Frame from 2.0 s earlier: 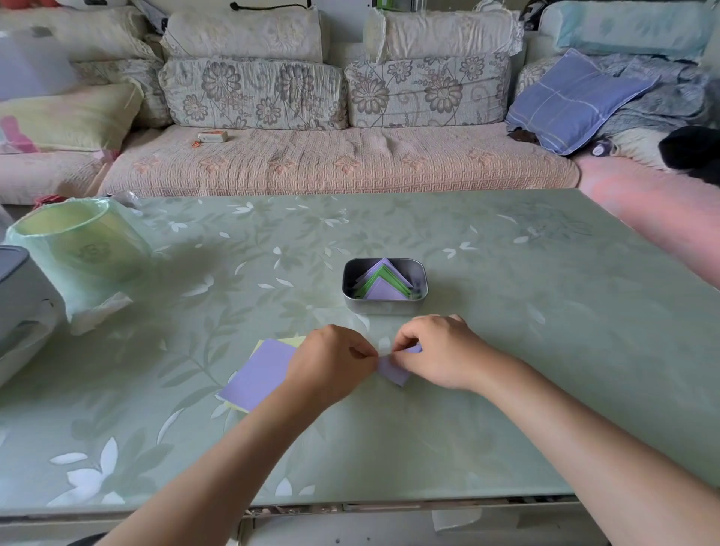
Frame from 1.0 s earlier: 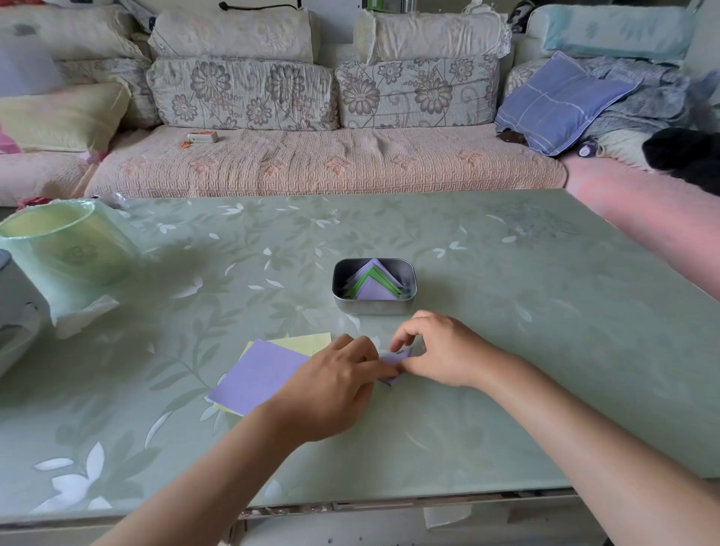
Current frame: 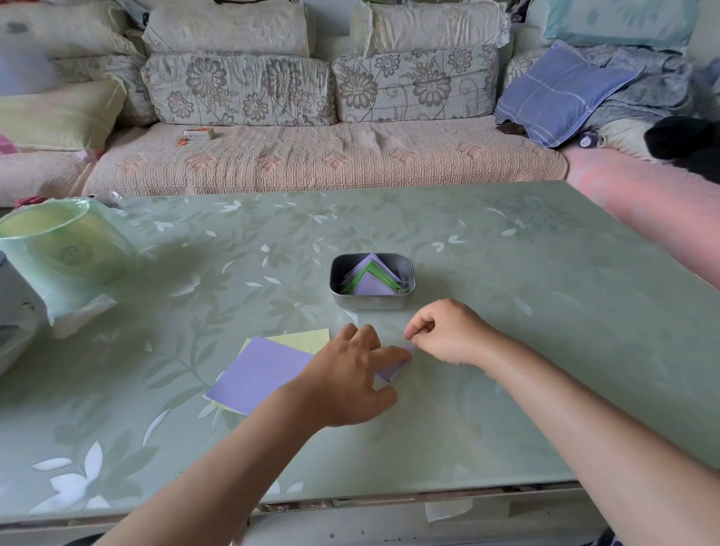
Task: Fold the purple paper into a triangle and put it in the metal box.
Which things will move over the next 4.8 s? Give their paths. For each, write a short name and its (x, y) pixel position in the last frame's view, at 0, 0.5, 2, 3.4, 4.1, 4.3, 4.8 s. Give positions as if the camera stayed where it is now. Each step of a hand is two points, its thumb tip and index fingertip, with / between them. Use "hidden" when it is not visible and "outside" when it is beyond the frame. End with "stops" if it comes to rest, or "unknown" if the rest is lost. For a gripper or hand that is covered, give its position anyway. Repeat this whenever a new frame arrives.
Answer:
purple paper triangle: (394, 362) (392, 362) (390, 363) (382, 360) (375, 327) (378, 346) (380, 356)
left hand: (394, 383)/(411, 351) (382, 394)/(400, 373) (377, 397)/(391, 393) (385, 378)/(392, 344) (377, 331)/(381, 337) (382, 327)/(383, 335) (376, 333)/(378, 342)
right hand: (415, 339)/(407, 340) (403, 349)/(404, 341) (394, 362)/(395, 343) (393, 351)/(390, 340) (388, 316)/(386, 320) (391, 324)/(391, 331) (388, 327)/(389, 337)

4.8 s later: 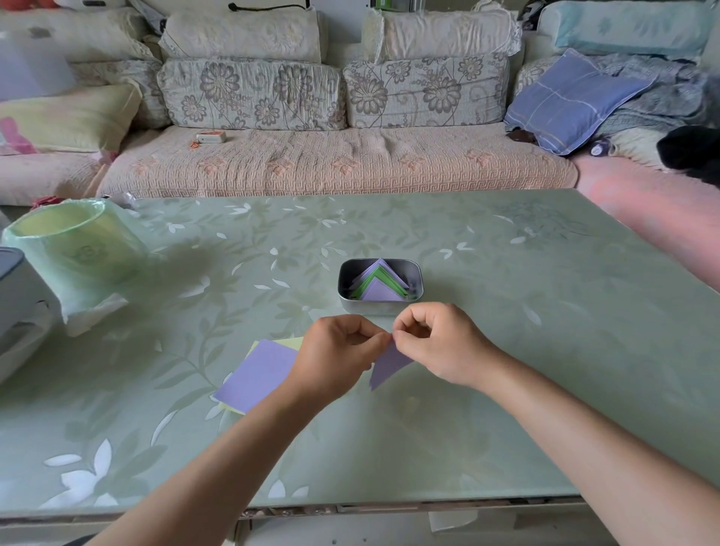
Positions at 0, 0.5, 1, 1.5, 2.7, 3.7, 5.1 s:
purple paper triangle: (387, 362) (372, 343) (371, 336) (369, 363) (384, 340) (402, 328) (371, 332)
left hand: (383, 339)/(385, 348) (358, 327)/(363, 333) (354, 321)/(358, 327) (371, 343)/(378, 347) (368, 324)/(376, 332) (352, 337)/(359, 340) (355, 313)/(360, 321)
right hand: (395, 333)/(397, 344) (406, 332)/(412, 340) (394, 321)/(394, 327) (386, 341)/(392, 349) (396, 323)/(398, 332) (415, 297)/(413, 316) (404, 326)/(409, 337)

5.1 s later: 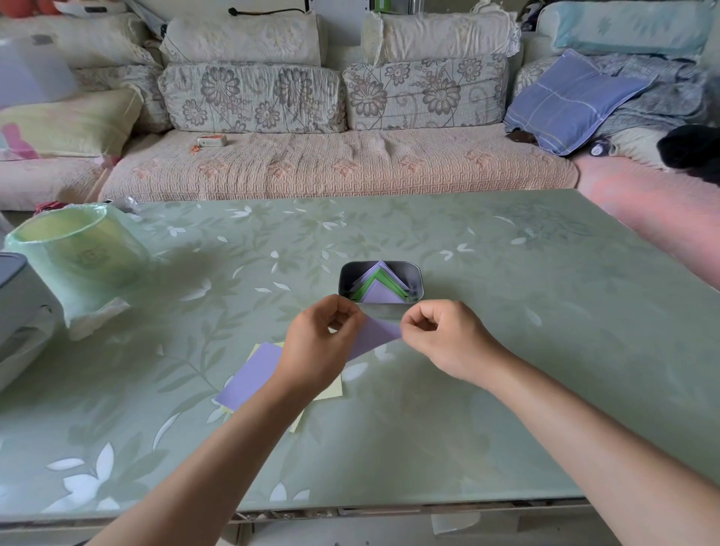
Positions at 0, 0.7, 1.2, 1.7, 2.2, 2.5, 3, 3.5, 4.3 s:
purple paper triangle: (371, 334) (373, 308) (377, 272) (377, 292) (372, 291) (380, 293) stops
purple paper sheet: (251, 376) (251, 376) (251, 376) (251, 376) (251, 376) (251, 376) (260, 388) (260, 387) (254, 397)
left hand: (356, 316)/(360, 323) (355, 316)/(353, 317) (344, 295)/(336, 271) (351, 299)/(353, 289) (353, 297)/(351, 281) (338, 302)/(326, 272) (285, 416)/(277, 327) (280, 411)/(280, 324) (267, 327)/(267, 323)
right hand: (405, 328)/(409, 339) (387, 302)/(389, 311) (392, 270)/(395, 274) (391, 297)/(406, 292) (371, 290)/(397, 287) (359, 284)/(372, 279) (284, 388)/(298, 334) (289, 369)/(298, 352) (307, 341)/(326, 348)

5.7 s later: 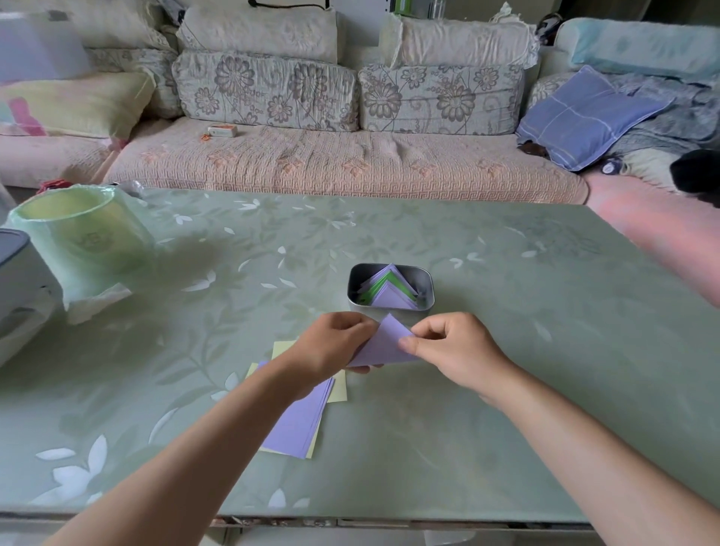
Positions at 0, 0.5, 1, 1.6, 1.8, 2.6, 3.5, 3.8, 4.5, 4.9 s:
purple paper sheet: (385, 343) (390, 342) (393, 345) (393, 341) (395, 343) (392, 367) stops
left hand: (372, 326)/(386, 340) (385, 331)/(387, 340) (388, 331)/(392, 335) (385, 321)/(398, 319) (387, 323)/(398, 317) (376, 360)/(391, 352) (382, 394)/(403, 374) (377, 416)/(394, 393) (391, 413)/(409, 380) (389, 423)/(403, 397)
right hand: (400, 340)/(409, 350) (398, 338)/(401, 319) (400, 340)/(392, 327) (406, 326)/(401, 335) (405, 323)/(399, 319) (396, 342)/(409, 365) (393, 356)/(389, 356) (398, 360)/(391, 353) (416, 390)/(405, 391) (429, 409)/(420, 409)

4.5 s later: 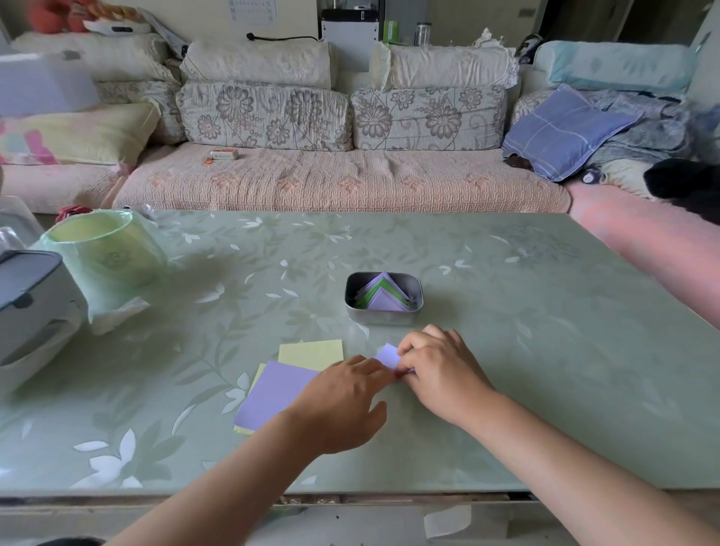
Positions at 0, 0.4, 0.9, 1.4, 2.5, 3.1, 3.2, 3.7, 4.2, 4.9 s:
purple paper sheet: (389, 358) (392, 361) (384, 368) (381, 370) (402, 368) (401, 355) (399, 353) (392, 356) (381, 350) (380, 338)
left hand: (385, 401)/(401, 373) (384, 410)/(397, 389) (352, 399)/(343, 405) (366, 390)/(350, 386) (388, 387)/(398, 368) (394, 354)/(387, 362) (390, 350)/(381, 362) (390, 339)/(392, 341) (372, 334)/(373, 341) (372, 325)/(376, 325)
right hand: (409, 383)/(399, 384) (419, 396)/(412, 400) (420, 394)/(403, 391) (417, 398)/(387, 375) (447, 383)/(439, 378) (404, 361)/(400, 350) (403, 354)/(402, 355) (402, 342)/(400, 344) (406, 339)/(410, 341) (394, 329)/(398, 333)

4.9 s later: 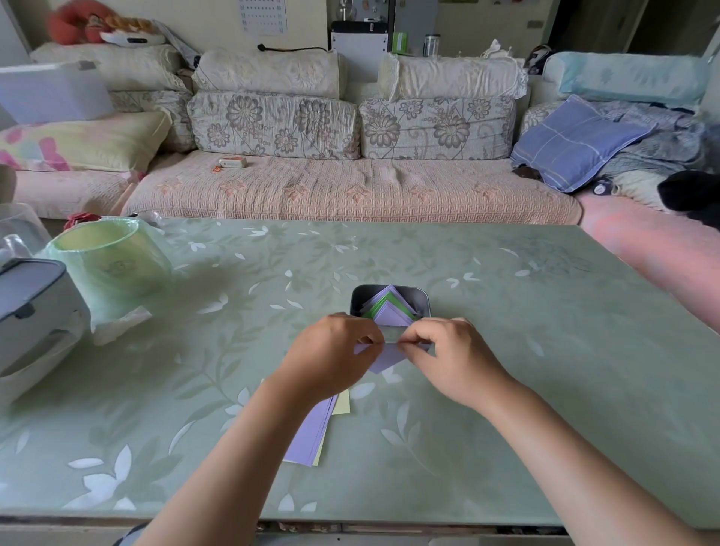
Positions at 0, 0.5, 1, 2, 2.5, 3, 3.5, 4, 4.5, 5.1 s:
purple paper sheet: (386, 356) (388, 357) (385, 358) (376, 347) (382, 346) (382, 331) (388, 343) (392, 345) (407, 360) (403, 397)
left hand: (377, 342)/(382, 342) (373, 349)/(376, 354) (328, 327)/(334, 332) (362, 327)/(366, 335) (371, 341)/(367, 345) (379, 342)/(380, 339) (387, 335)/(385, 343) (386, 334)/(387, 347) (386, 354)/(388, 334) (382, 384)/(382, 384)
right hand: (400, 346)/(404, 351) (403, 346)/(408, 354) (412, 347)/(414, 355) (406, 340)/(404, 343) (418, 338)/(396, 312) (398, 339)/(398, 344) (399, 338)/(406, 348) (402, 335)/(402, 342) (407, 349)/(410, 359) (396, 385)/(405, 393)

